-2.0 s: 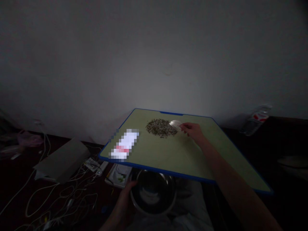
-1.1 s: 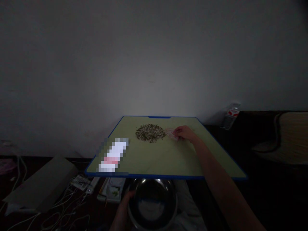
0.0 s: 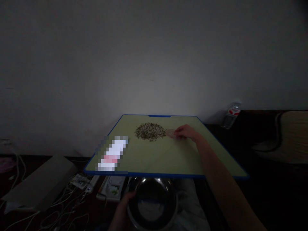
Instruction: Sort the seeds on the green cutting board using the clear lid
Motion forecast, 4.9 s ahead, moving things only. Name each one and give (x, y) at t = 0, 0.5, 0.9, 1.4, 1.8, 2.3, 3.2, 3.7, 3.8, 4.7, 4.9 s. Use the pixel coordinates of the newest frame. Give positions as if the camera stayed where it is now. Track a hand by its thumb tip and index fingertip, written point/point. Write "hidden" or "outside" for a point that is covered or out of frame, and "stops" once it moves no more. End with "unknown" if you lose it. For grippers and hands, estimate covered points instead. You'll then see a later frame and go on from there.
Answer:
clear plastic lid: (172, 133) (173, 130) (172, 126) (172, 129) (172, 130) (174, 136) (173, 137) (171, 138) stops
left hand: (135, 191)/(140, 190) (137, 193)/(142, 192) (138, 193)/(143, 191) (137, 195)/(141, 195) (138, 194)/(144, 193) (138, 194)/(143, 195) (138, 194)/(144, 195) stops
right hand: (175, 134)/(175, 135) (178, 129)/(177, 131) (176, 125)/(175, 125) (176, 128)/(174, 127) (177, 129)/(176, 129) (176, 134)/(177, 136) (175, 137)/(176, 138) (175, 139)/(175, 140) stops

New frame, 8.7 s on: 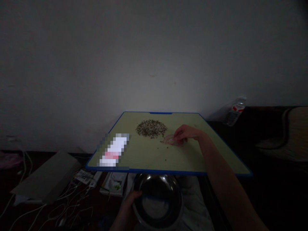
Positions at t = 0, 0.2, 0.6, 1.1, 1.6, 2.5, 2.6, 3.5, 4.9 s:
clear plastic lid: (171, 139) (172, 138) (170, 138) (170, 138) (168, 138) (161, 144) (160, 144) (184, 149) (171, 156)
right hand: (175, 140)/(175, 141) (176, 139)/(176, 139) (174, 139)/(174, 139) (174, 138)/(175, 139) (171, 138)/(171, 139) (166, 144)/(166, 144) (165, 145)/(165, 144) (191, 147)/(187, 148) (179, 153)/(175, 151)

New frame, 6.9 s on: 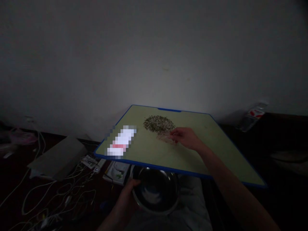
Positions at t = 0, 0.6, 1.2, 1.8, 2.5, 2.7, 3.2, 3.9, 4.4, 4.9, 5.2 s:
clear plastic lid: (166, 137) (172, 133) (167, 125) (181, 122) (163, 126) (160, 135) (161, 128) (164, 126) (168, 124) (173, 126) (173, 126)
stainless steel bowl: (155, 190) (159, 193) (160, 193) (161, 195) (156, 192) (156, 191) (156, 192) stops
left hand: (142, 180)/(145, 178) (143, 181)/(148, 184) (144, 181)/(147, 182) (144, 181)/(147, 186) (142, 180)/(144, 182) (142, 178)/(145, 181) (143, 178)/(147, 181) (144, 179)/(149, 182) (144, 180)/(146, 182) stops
right hand: (172, 137)/(171, 137) (177, 131)/(174, 131) (171, 123)/(170, 123) (185, 121)/(185, 122) (169, 126)/(169, 126) (165, 133)/(164, 133) (167, 128)/(165, 127) (169, 125)/(166, 123) (173, 123)/(171, 122) (180, 125)/(177, 124) (179, 125)/(177, 125)

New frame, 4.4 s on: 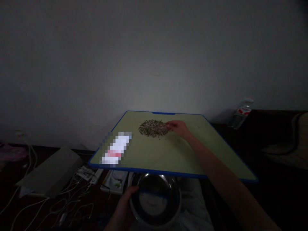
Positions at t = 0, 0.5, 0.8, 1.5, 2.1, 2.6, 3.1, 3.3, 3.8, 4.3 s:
clear plastic lid: (163, 128) (168, 129) (168, 129) (166, 132) (165, 133) (165, 134) stops
right hand: (168, 126)/(165, 125) (174, 127)/(172, 127) (174, 128)/(171, 128) (172, 130)/(170, 129) (171, 131)/(169, 129) (171, 131)/(168, 130) stops

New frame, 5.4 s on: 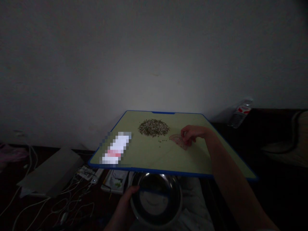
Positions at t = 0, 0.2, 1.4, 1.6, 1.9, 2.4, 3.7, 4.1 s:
clear plastic lid: (179, 141) (178, 141) (169, 145) (169, 144) (168, 140) (166, 139) (165, 142) (164, 143)
right hand: (184, 142)/(183, 140) (183, 143)/(182, 141) (176, 146)/(175, 144) (175, 145)/(174, 143) (172, 140)/(171, 139) (170, 139)/(167, 137) (170, 141)/(165, 139) (168, 142)/(164, 140)

